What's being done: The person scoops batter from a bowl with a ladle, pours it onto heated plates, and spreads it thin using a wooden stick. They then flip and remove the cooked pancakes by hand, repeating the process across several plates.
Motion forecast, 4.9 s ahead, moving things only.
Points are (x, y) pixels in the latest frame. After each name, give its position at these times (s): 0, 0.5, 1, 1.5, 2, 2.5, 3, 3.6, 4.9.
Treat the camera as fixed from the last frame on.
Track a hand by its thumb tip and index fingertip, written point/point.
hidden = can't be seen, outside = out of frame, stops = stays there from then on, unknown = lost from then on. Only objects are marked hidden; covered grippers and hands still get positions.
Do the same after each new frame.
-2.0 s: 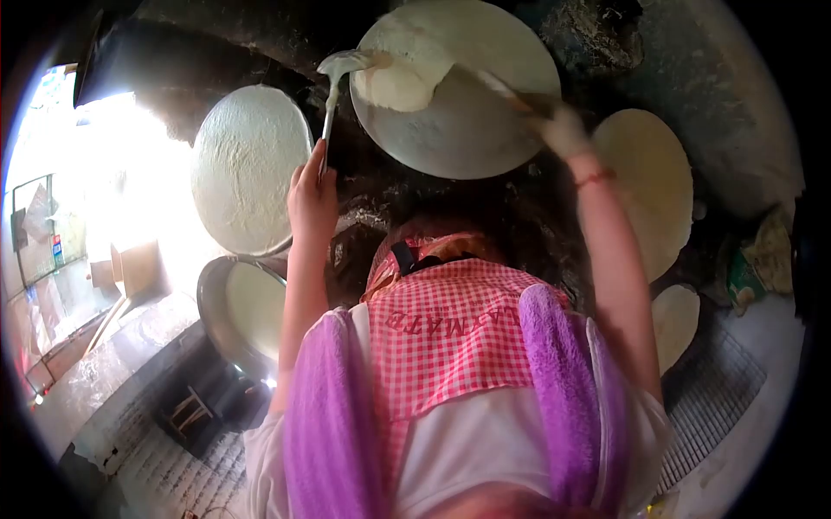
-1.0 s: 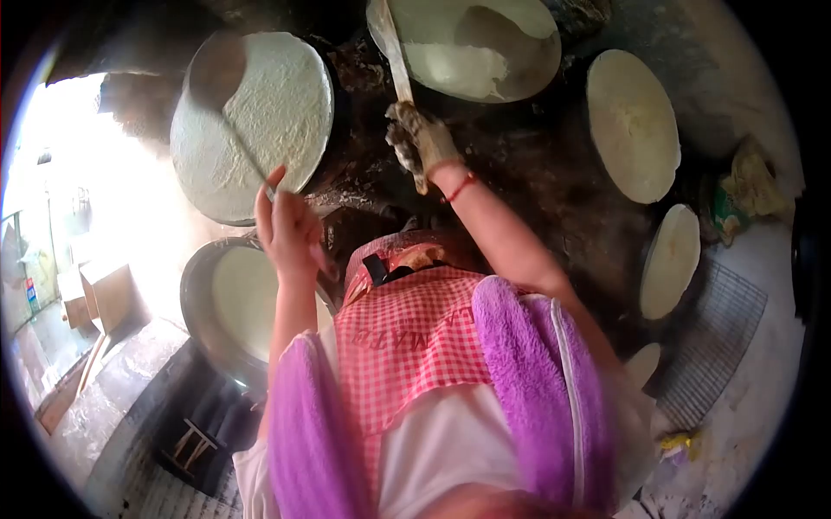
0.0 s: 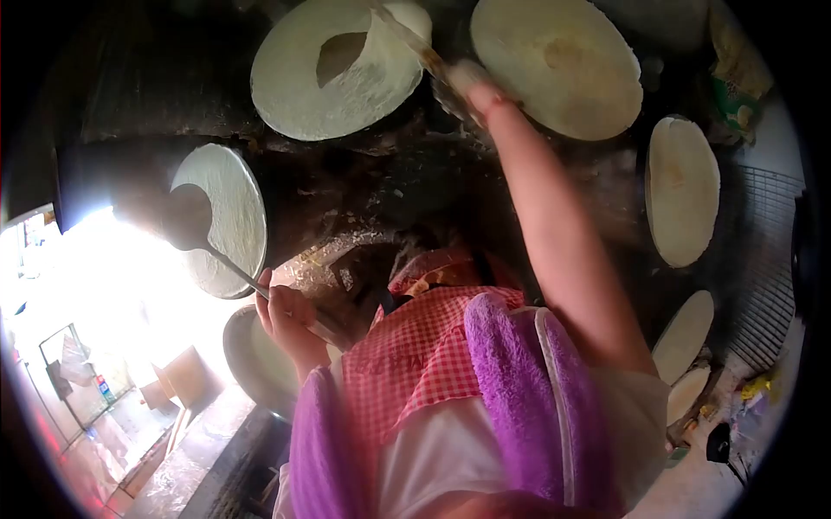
metal ladle: (227, 262) (240, 241) (216, 235) (265, 159) (298, 223) (180, 167) (271, 156) (311, 155) (471, 39)
flat wooden spreading stick: (413, 42) (380, 61) (347, 68) (365, 102) (356, 112) (396, 106) (428, 120) (547, 103) (592, 195)
left hand: (273, 290)/(269, 269) (279, 267)/(276, 250) (252, 266)/(251, 245) (275, 177)/(287, 164) (279, 174)/(293, 149) (178, 247)/(200, 195) (248, 191)/(282, 168) (299, 221)/(321, 190) (420, 54)/(465, 66)
right hand: (431, 71)/(433, 86) (407, 121)/(407, 105) (392, 118)/(390, 104) (443, 152)/(435, 140) (426, 147)/(411, 138) (431, 158)/(430, 139) (488, 191)/(489, 168) (570, 185)/(559, 171) (575, 253)/(585, 234)

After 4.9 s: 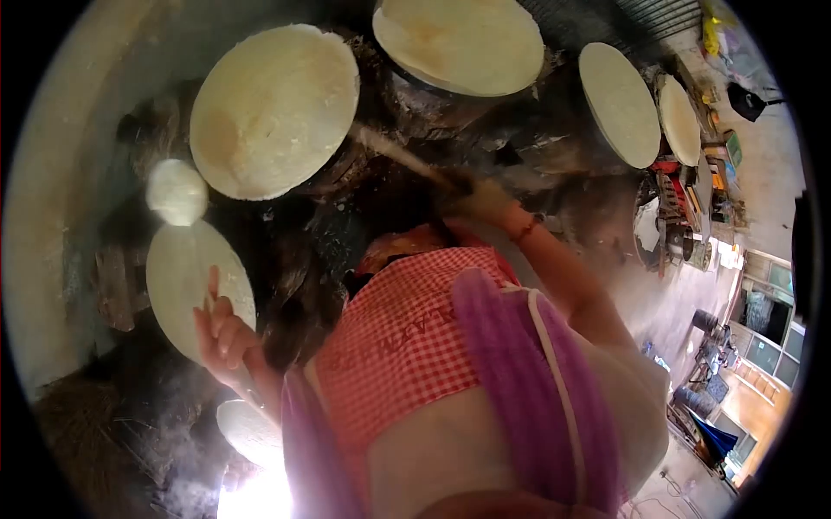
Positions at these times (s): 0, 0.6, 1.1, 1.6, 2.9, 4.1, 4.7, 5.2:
metal ladle: (195, 259) (307, 138) (272, 112) (487, 33) (533, 13) outside outside outside
flat wooden spreading stick: (400, 154) (367, 51) outside (737, 99) hidden (515, 21) (526, 32) hidden
thin round pancake: (457, 42) (464, 26) outside (660, 53) (677, 118) stops
left hand: (195, 313)/(216, 270) (288, 186)/(320, 160) (254, 156)/(286, 135) (470, 58)/(495, 58) (529, 21)/(536, 25) (448, 21)/(451, 6) (393, 8)/(359, 34) (472, 30)/(461, 44)
right hand: (442, 206)/(436, 179) (445, 77)/(437, 53) outside (724, 88)/(727, 89) (643, 137)/(638, 130) (523, 68)/(526, 60) (519, 58)/(520, 47) (510, 59)/(507, 48)

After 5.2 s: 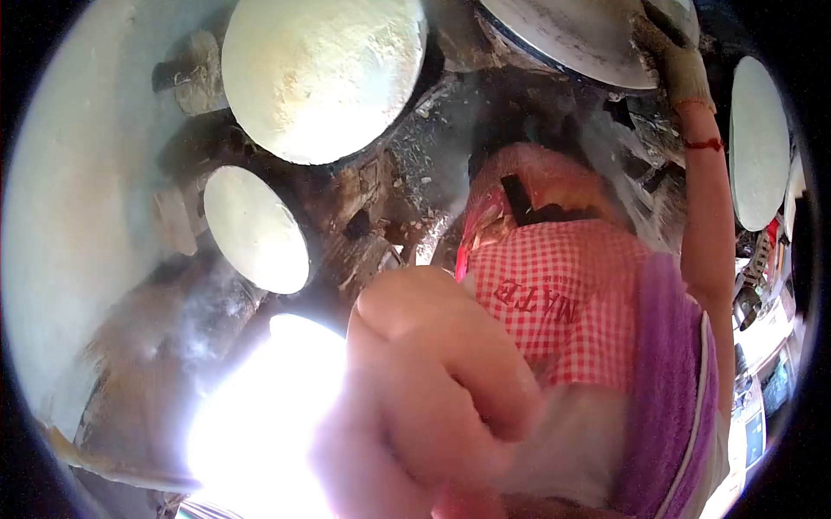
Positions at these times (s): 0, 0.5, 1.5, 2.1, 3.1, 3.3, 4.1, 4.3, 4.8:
metal ladle: (156, 477) hidden (339, 139) (318, 113) (489, 20) (528, 89) (301, 210) (288, 232) (337, 241)
flat wooden spreading stick: hidden hidden outside hidden outside (611, 65) (575, 52) (646, 57) (674, 59)
left hand: (544, 391)/(490, 406) (685, 517)/(663, 513) (395, 174)/(390, 123) (394, 146)/(379, 103) (509, 105)/(484, 61) (528, 188)/(518, 144) (351, 233)/(344, 210) (338, 250)/(332, 227) (391, 258)/(384, 230)
right hand: (656, 40)/(654, 20) (687, 50)/(682, 31) (667, 56)/(656, 34) (695, 11)/outside (659, 62)/(649, 37) (677, 152)/(672, 125) (587, 144)/(571, 137) (666, 148)/(647, 148) (683, 135)/(682, 130)

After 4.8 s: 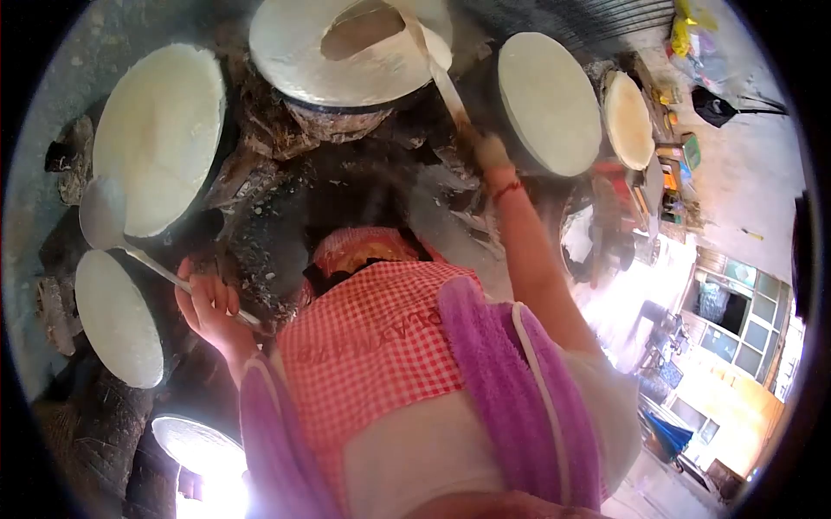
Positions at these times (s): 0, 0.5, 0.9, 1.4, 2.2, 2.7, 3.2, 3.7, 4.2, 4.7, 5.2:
metal ladle: (153, 265) (210, 270) (156, 276) (165, 256) (354, 119) (248, 165) (130, 352) (135, 383) (164, 409) (240, 413) (406, 306)
flat wooden spreading stick: (438, 71) (445, 56) (451, 40) (381, 46) (438, 88) (407, 60) (221, 42) (158, 11) (95, 45) outside (730, 155)
thin round pancake: (158, 138) (158, 138) (158, 138) (158, 138) (158, 138) (158, 138) (158, 138) (158, 138) (108, 163) (313, 115) (673, 142)
left hand: (193, 277)/(189, 258) (252, 273)/(241, 255) (206, 278)/(195, 263) (207, 268)/(197, 255) (377, 131)/(372, 122) (250, 214)/(276, 178) (149, 378)/(142, 351) (153, 407)/(143, 379) (191, 436)/(176, 410) (258, 428)/(254, 410) (397, 348)/(419, 317)
right hand: (461, 128)/(463, 128) (469, 66)/(463, 49) (438, 99)/(438, 81) (413, 99)/(414, 80) (456, 128)/(447, 112) (427, 124)/(425, 105) (248, 102)/(247, 97) (180, 29)/(171, 29) (100, 67)/(107, 49) outside (726, 139)/(724, 136)

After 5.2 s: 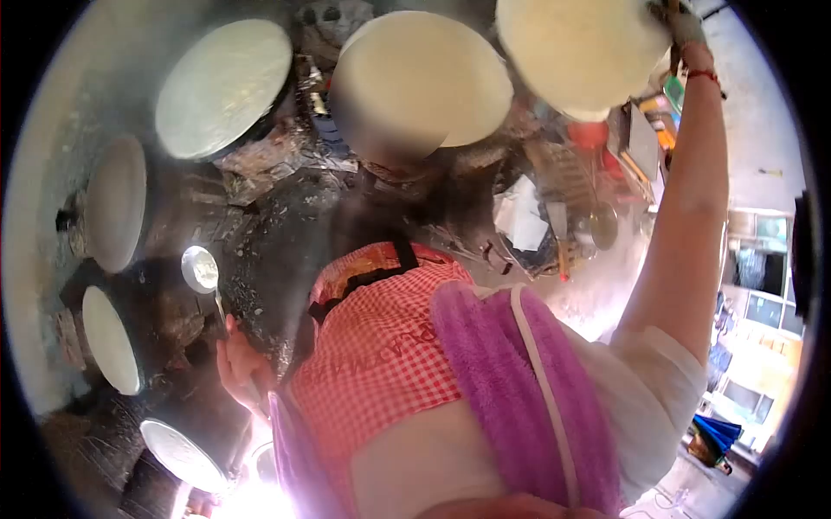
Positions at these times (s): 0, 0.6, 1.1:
metal ladle: (218, 306) (267, 215) (281, 192)
flat wooden spreading stick: (674, 32) (477, 17) (500, 75)
thin round pancake: (584, 49) (573, 70) (571, 77)
left hand: (216, 344)/(229, 316) (233, 278)/(278, 235) (244, 244)/(286, 207)
right hand: (653, 9)/(654, 14) (557, 92)/(553, 82) (498, 130)/(502, 122)

